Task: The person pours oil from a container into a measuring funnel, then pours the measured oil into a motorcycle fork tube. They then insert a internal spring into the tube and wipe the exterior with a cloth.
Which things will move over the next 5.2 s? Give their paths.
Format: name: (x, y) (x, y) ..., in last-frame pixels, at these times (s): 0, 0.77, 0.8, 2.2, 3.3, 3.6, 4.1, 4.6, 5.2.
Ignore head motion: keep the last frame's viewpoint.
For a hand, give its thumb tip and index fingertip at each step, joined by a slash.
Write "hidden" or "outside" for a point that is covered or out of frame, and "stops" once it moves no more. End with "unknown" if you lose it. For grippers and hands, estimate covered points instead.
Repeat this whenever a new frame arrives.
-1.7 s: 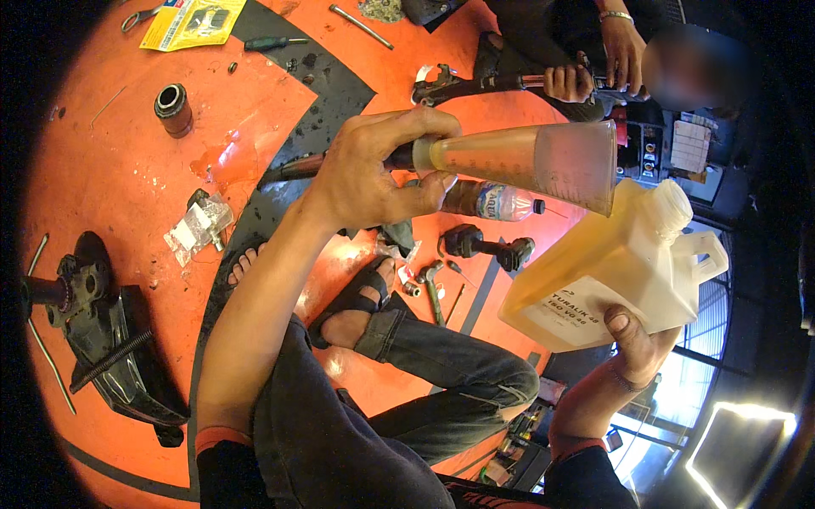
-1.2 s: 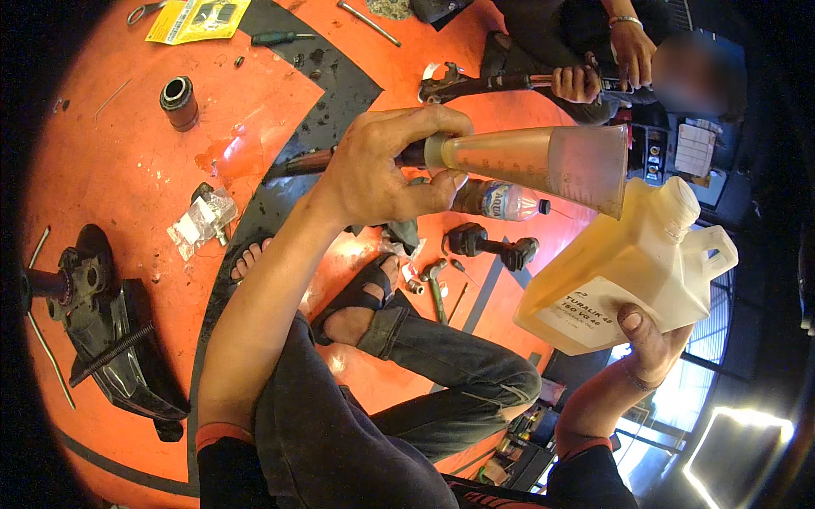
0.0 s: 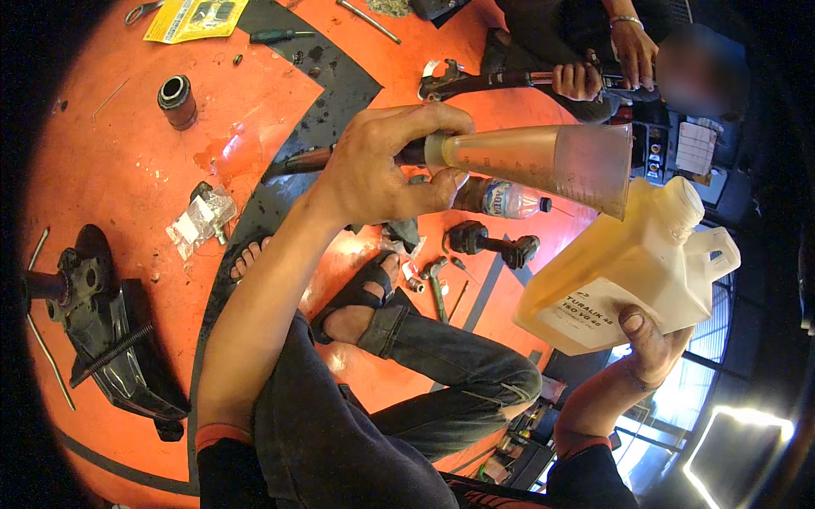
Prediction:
translucent plastic oil jug: (627, 272) (572, 271) (566, 271) (405, 166) hidden hidden hidden hidden hidden
clear conical measuring cup: (537, 160) (538, 153) (539, 154) (537, 144) (550, 147) (548, 149) (550, 141) stops
left hand: (451, 176)/(461, 132) (454, 174)/(459, 128) (453, 174)/(459, 128) (451, 168)/(458, 122) (455, 173)/(465, 121) (455, 172)/(471, 118) (459, 179)/(479, 104) (457, 175)/(476, 112) (455, 172)/(467, 119)
right hand: (627, 319)/(654, 251) (570, 314)/(605, 256) (562, 314)/(599, 257) (368, 177)/(402, 167) (490, 206)/(531, 176) (573, 226)/(669, 158) (576, 164)/(660, 138) (573, 159)/(653, 133) (610, 200)/(669, 146)

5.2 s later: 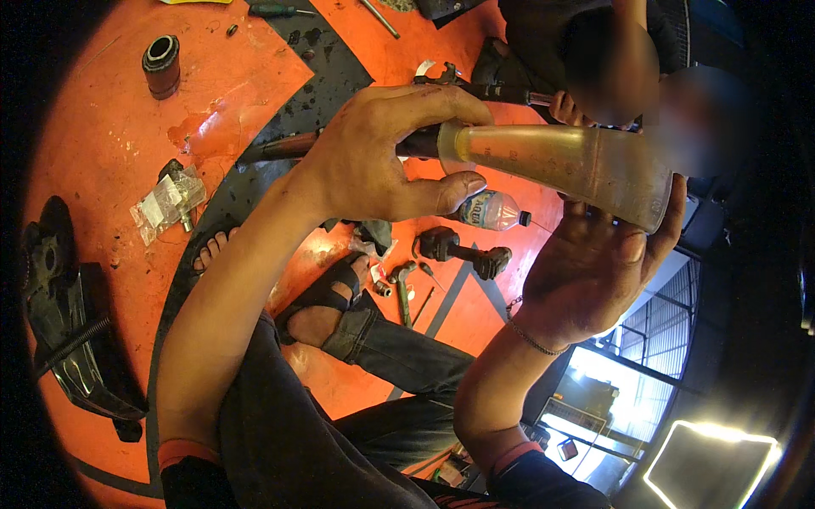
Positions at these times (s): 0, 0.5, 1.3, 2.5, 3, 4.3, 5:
left hand: (459, 179)/(483, 126) (457, 187)/(490, 113) (455, 187)/(491, 117) (459, 191)/(489, 105) (459, 189)/(488, 109) (460, 186)/(488, 106) (456, 192)/(480, 105)
right hand: (633, 234)/(674, 182) (636, 241)/(678, 181) (608, 206)/(671, 176) (549, 202)/(641, 159) (547, 210)/(639, 163) (559, 222)/(643, 174) (555, 220)/(639, 168)

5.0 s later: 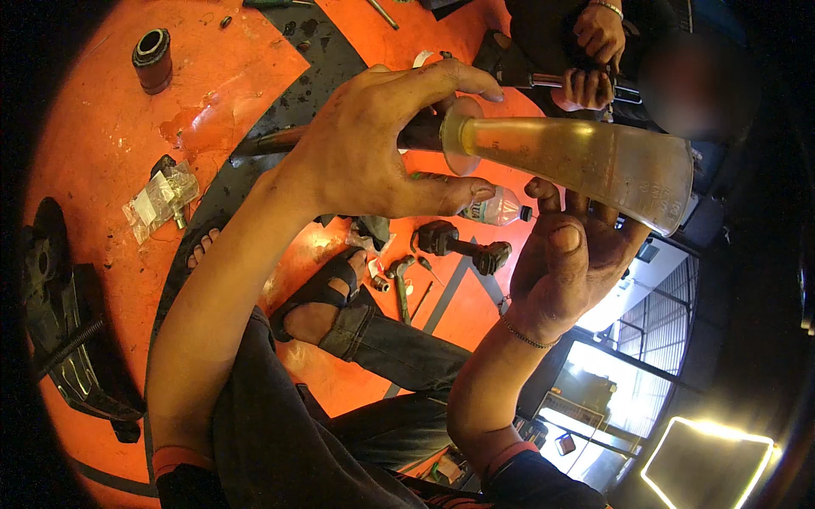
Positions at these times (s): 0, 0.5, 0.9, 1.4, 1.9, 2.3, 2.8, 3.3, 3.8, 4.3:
motorcycle fork tube: (415, 132) (415, 133) (412, 133) (411, 134) (405, 133) (396, 139) (394, 138) (374, 134) stops
left hand: (458, 187)/(484, 95) (459, 194)/(487, 89) (457, 192)/(486, 87) (454, 187)/(483, 88) (468, 204)/(492, 61) (463, 228)/(476, 36) (461, 209)/(485, 32) (427, 202)/(446, 64) (409, 208)/(432, 82) (413, 202)/(427, 75)
right hand: (566, 219)/(651, 166) (564, 224)/(649, 170) (565, 228)/(650, 173) (568, 220)/(653, 171) (559, 238)/(652, 173) (552, 287)/(633, 201) (596, 300)/(646, 213) (582, 216)/(636, 155) (567, 251)/(629, 163) (560, 239)/(634, 160)

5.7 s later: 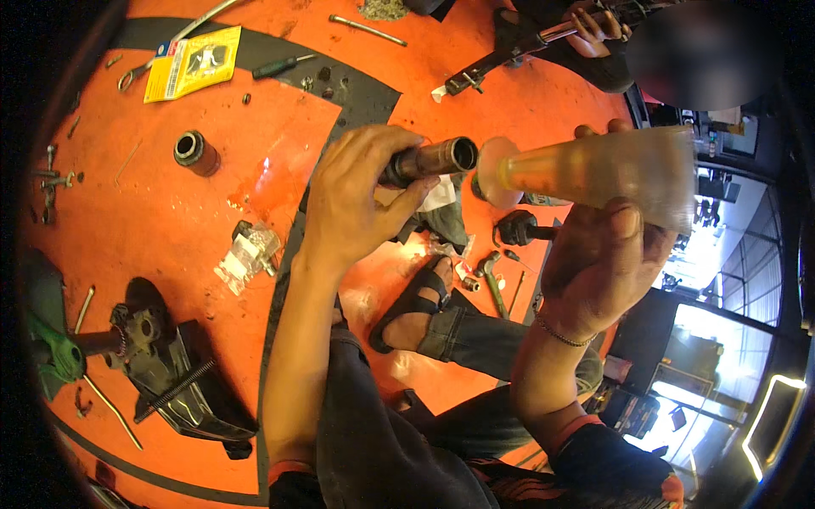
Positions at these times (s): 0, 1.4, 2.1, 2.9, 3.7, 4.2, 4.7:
clear conical measuring cup: (599, 172) (549, 174) (503, 176) (509, 171) (513, 165) (521, 165) (521, 165)
motorcycle fork tube: (418, 163) (399, 170) (406, 170) (408, 169) (416, 166) (420, 164) (413, 167)
left hand: (422, 183)/(412, 140) (408, 184)/(402, 148) (407, 188)/(407, 148) (415, 191)/(407, 147) (419, 186)/(413, 148) stops
right hand: (613, 202)/(644, 138) (539, 203)/(558, 126) (459, 209)/(501, 130) (468, 196)/(494, 133) (482, 187)/(498, 126) (486, 183)/(506, 125) (492, 183)/(512, 126)

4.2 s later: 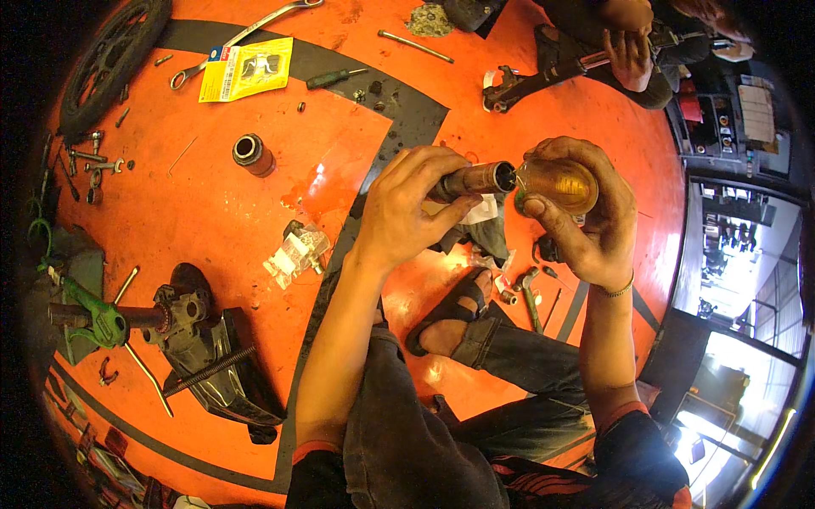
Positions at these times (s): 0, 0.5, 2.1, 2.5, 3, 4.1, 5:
clear conical measuring cup: (556, 187) (557, 187) (563, 187) (560, 186) (557, 183) (583, 176) (587, 174)
right hand: (526, 202)/(544, 150) (531, 202)/(550, 151) (536, 202)/(545, 149) (534, 201)/(538, 148) (535, 200)/(532, 150) (529, 199)/(510, 157) (549, 192)/(509, 152)

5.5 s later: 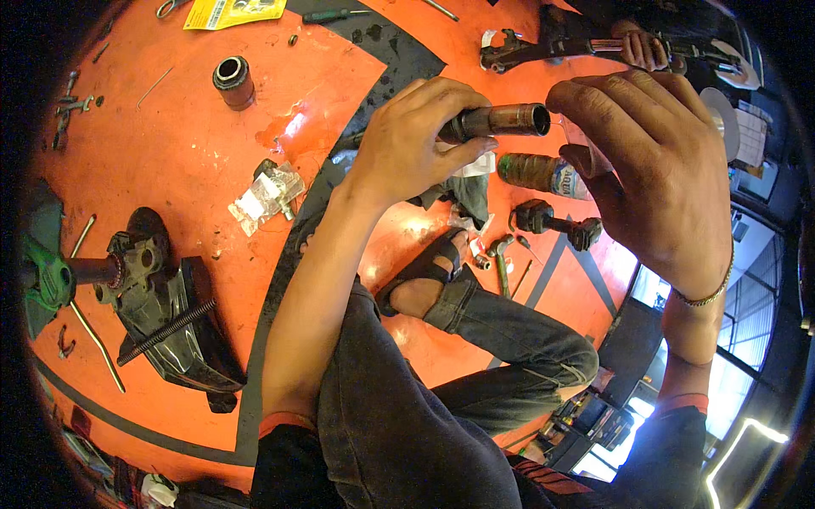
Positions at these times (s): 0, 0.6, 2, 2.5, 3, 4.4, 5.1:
clear conical measuring cup: (637, 140) (611, 131) (620, 127) (605, 125) (595, 122) (580, 118) (587, 120)
motorcycle fork tube: (481, 122) (482, 124) (432, 142) (412, 149) hidden hidden hidden
left hand: (483, 147)/(479, 105) (486, 148)/(481, 107) (449, 149)/(462, 113) (446, 150)/(456, 112) (447, 145)/(453, 110) (401, 62)/(404, 37) outside
right hand: (587, 147)/(561, 101) (563, 137)/(527, 98) (518, 158)/(527, 135) (509, 153)/(523, 144) (505, 156)/(517, 144) (501, 148)/(516, 142) (508, 149)/(524, 144)

